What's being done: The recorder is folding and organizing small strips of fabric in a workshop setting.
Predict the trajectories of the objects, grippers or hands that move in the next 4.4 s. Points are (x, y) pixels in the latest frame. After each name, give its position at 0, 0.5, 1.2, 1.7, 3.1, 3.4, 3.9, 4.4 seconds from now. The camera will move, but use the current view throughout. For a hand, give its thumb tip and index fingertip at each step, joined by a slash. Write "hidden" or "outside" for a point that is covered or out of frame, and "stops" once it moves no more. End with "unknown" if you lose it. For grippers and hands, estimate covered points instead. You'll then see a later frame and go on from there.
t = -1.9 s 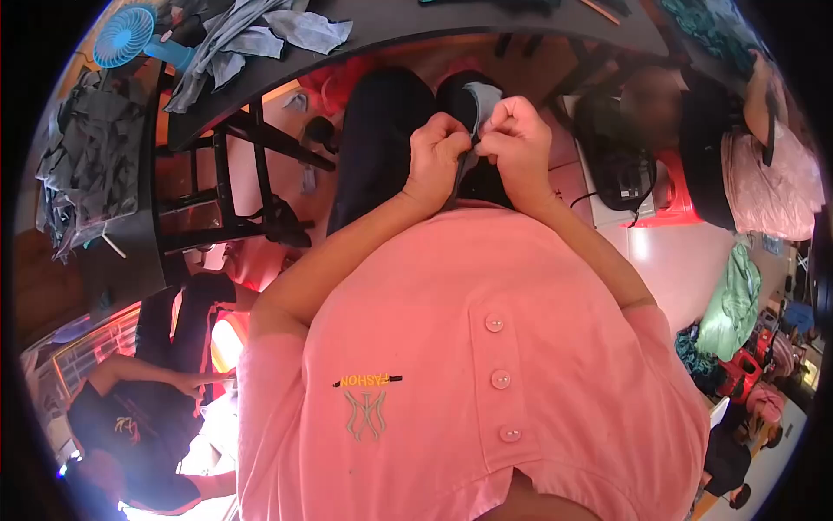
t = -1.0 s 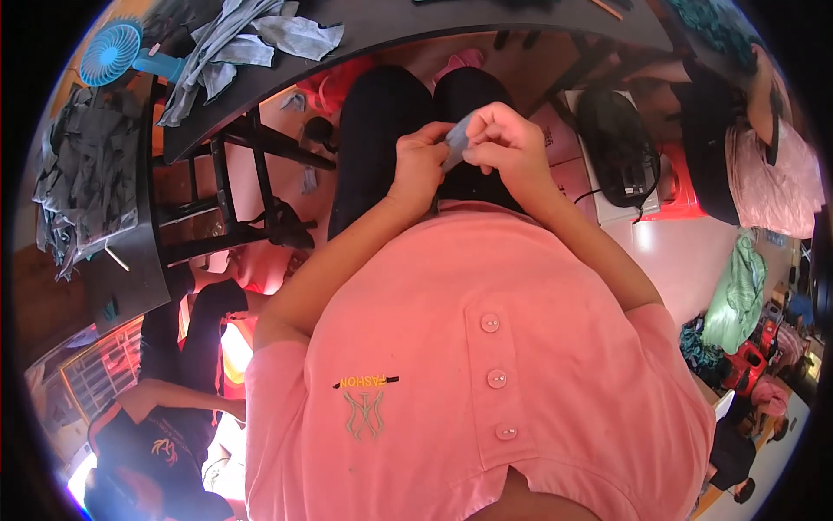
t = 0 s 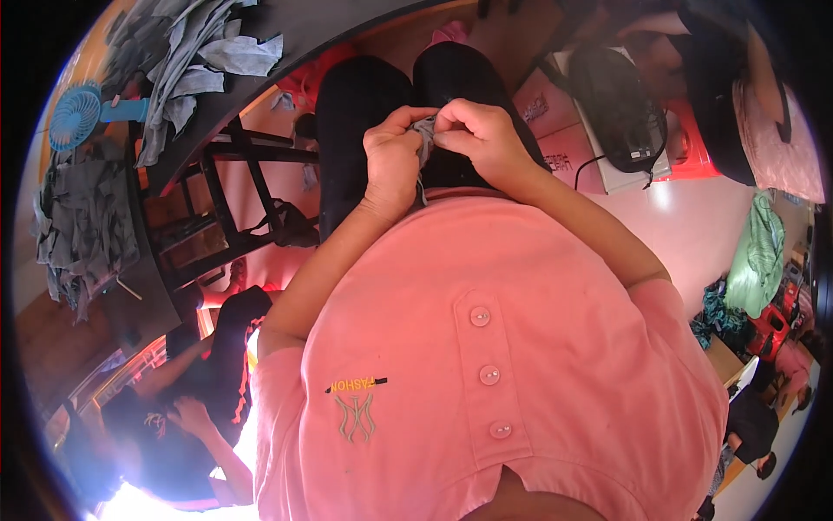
right hand: (442, 136)/(446, 134) (441, 158)/(445, 151) (452, 137)/(454, 133) (459, 118)/(458, 128) (441, 140)/(449, 128) (444, 134)/(448, 122) (445, 165)/(436, 146) (451, 179)/(428, 145)

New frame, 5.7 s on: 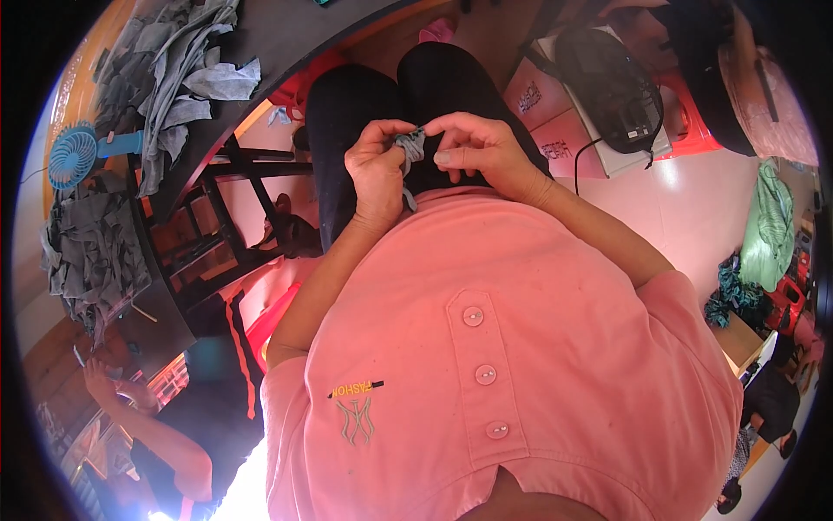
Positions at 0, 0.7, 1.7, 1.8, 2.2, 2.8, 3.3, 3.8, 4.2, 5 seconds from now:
gray and teal fabric strip: (410, 146) (407, 137) (389, 103) (392, 101) (399, 122) (404, 128) (404, 133) (413, 139) (459, 142) (377, 129)
left hand: (404, 146)/(411, 128) (399, 145)/(415, 121) (384, 112)/(387, 90) (387, 111)/(388, 90) (399, 130)/(396, 118) (407, 142)/(411, 128) (407, 139)/(415, 137) (406, 137)/(415, 135) (455, 146)/(479, 167) (371, 158)/(422, 176)
right hand: (442, 156)/(426, 135) (423, 121)/(426, 123) (405, 133)/(391, 88) (406, 119)/(386, 80) (413, 114)/(408, 101) (418, 133)/(412, 119) (422, 128)/(411, 116) (411, 120)/(411, 127) (393, 109)/(407, 100) (559, 458)/(524, 393)

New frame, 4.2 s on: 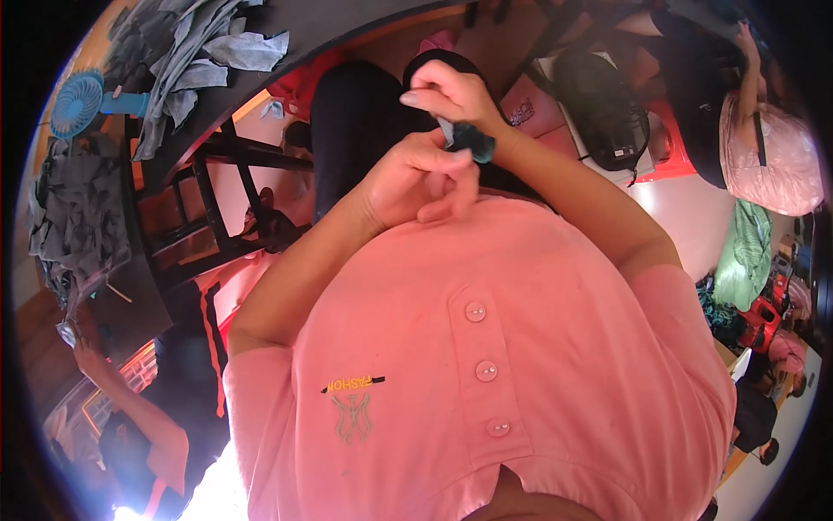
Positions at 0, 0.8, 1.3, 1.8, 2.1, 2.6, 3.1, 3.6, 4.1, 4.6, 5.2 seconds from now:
gray and teal fabric strip: (466, 139) (396, 114) (416, 133) (423, 138) (429, 142) (432, 144) (436, 132) (429, 138) (426, 138) (419, 142) (489, 129)
left hand: (466, 141)/(483, 164) (388, 139)/(433, 164) (376, 125)/(442, 165) (386, 123)/(440, 151) (396, 127)/(444, 151) (420, 162)/(444, 188) (407, 129)/(470, 152) (398, 116)/(454, 137) (401, 121)/(444, 147) (419, 134)/(431, 150) (430, 124)/(438, 119)
right hand: (405, 102)/(418, 97) (598, 405)/(552, 350) (441, 133)/(424, 113) (456, 126)/(446, 116) (461, 131)/(449, 124) (460, 148)/(450, 143) (478, 141)/(476, 124) (469, 144)/(467, 141) (456, 104)/(454, 139) (442, 125)/(455, 150) (508, 129)/(525, 133)

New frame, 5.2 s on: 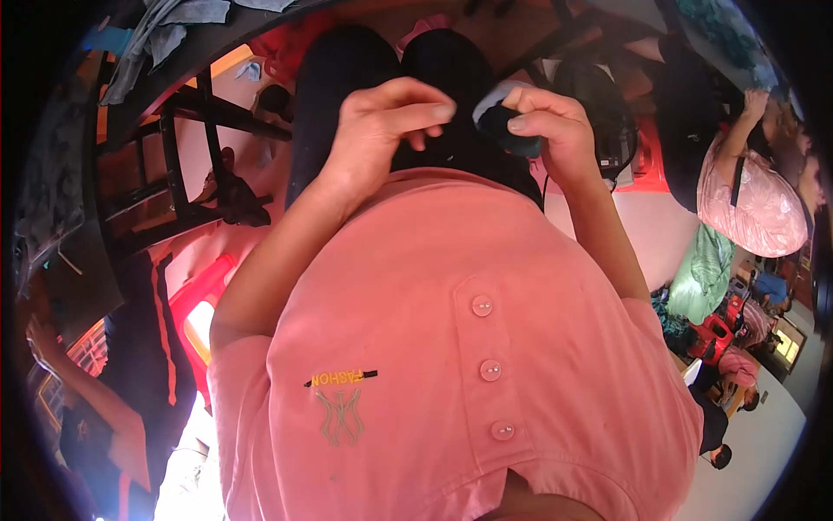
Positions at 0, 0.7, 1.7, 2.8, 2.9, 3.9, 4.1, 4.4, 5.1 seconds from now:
gray and teal fabric strip: (497, 121) (473, 117) (464, 117) (449, 87) (447, 85) (450, 99) (451, 100) (460, 102) (447, 98)
left hand: (439, 106)/(444, 102) (454, 116)/(450, 107) (440, 110)/(445, 103) (437, 96)/(451, 84) (435, 95)/(449, 83) (436, 103)/(457, 92) (436, 106)/(459, 97) (448, 101)/(470, 96) (435, 104)/(457, 88)
right hand: (518, 125)/(532, 132) (510, 134)/(523, 140) (473, 130)/(483, 137) (467, 100)/(472, 91) (467, 104)/(471, 93) (460, 120)/(459, 120) (462, 122)/(460, 117) (465, 125)/(464, 118) (465, 116)/(461, 102)

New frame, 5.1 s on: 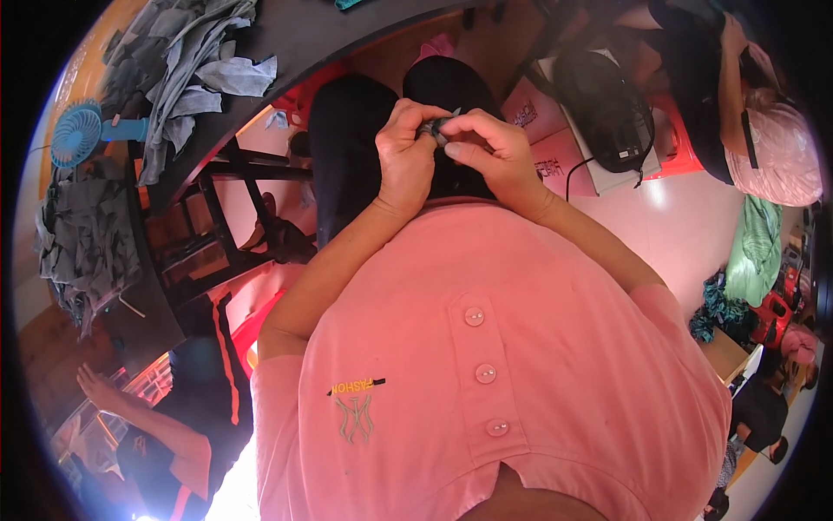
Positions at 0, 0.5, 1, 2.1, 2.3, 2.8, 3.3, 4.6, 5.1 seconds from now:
gray and teal fabric strip: (436, 129) (436, 135) (439, 140) (436, 131) (434, 131) (435, 131) (444, 138) (408, 117) (428, 130)
left hand: (429, 136)/(444, 117) (431, 139)/(442, 109) (434, 143)/(445, 130) (430, 135)/(437, 125) (429, 137)/(437, 123) (428, 138)/(440, 126) (440, 144)/(454, 130) (412, 118)/(414, 103) (424, 142)/(427, 133)
right hand: (455, 144)/(448, 130) (451, 139)/(442, 129) (457, 151)/(455, 148) (458, 138)/(456, 126) (449, 145)/(453, 132) (462, 138)/(460, 130) (466, 126)/(466, 124) (428, 120)/(420, 105) (439, 131)/(432, 112)

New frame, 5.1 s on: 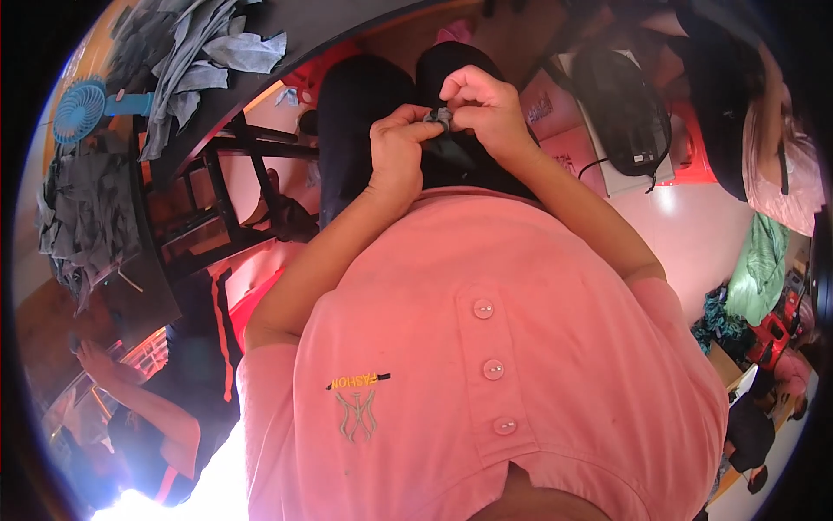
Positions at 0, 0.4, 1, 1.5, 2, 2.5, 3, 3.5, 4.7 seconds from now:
gray and teal fabric strip: (440, 117) (440, 110) (437, 108) (442, 114) (468, 127) (473, 142) (345, 106) (392, 117) (407, 132)
left hand: (435, 129)/(438, 120) (434, 123)/(440, 118) (427, 121)/(434, 119) (443, 126)/(449, 126) (456, 131)/(467, 144) (477, 169)/(492, 206) (362, 94)/(415, 120) (384, 110)/(439, 140) (432, 130)/(457, 143)
right hand: (451, 119)/(446, 99) (449, 120)/(444, 89) (445, 116)/(431, 96) (456, 103)/(445, 88) (450, 89)/(461, 86) (393, 104)/(404, 103) (466, 97)/(449, 94) (457, 111)/(461, 101) (474, 129)/(478, 125)

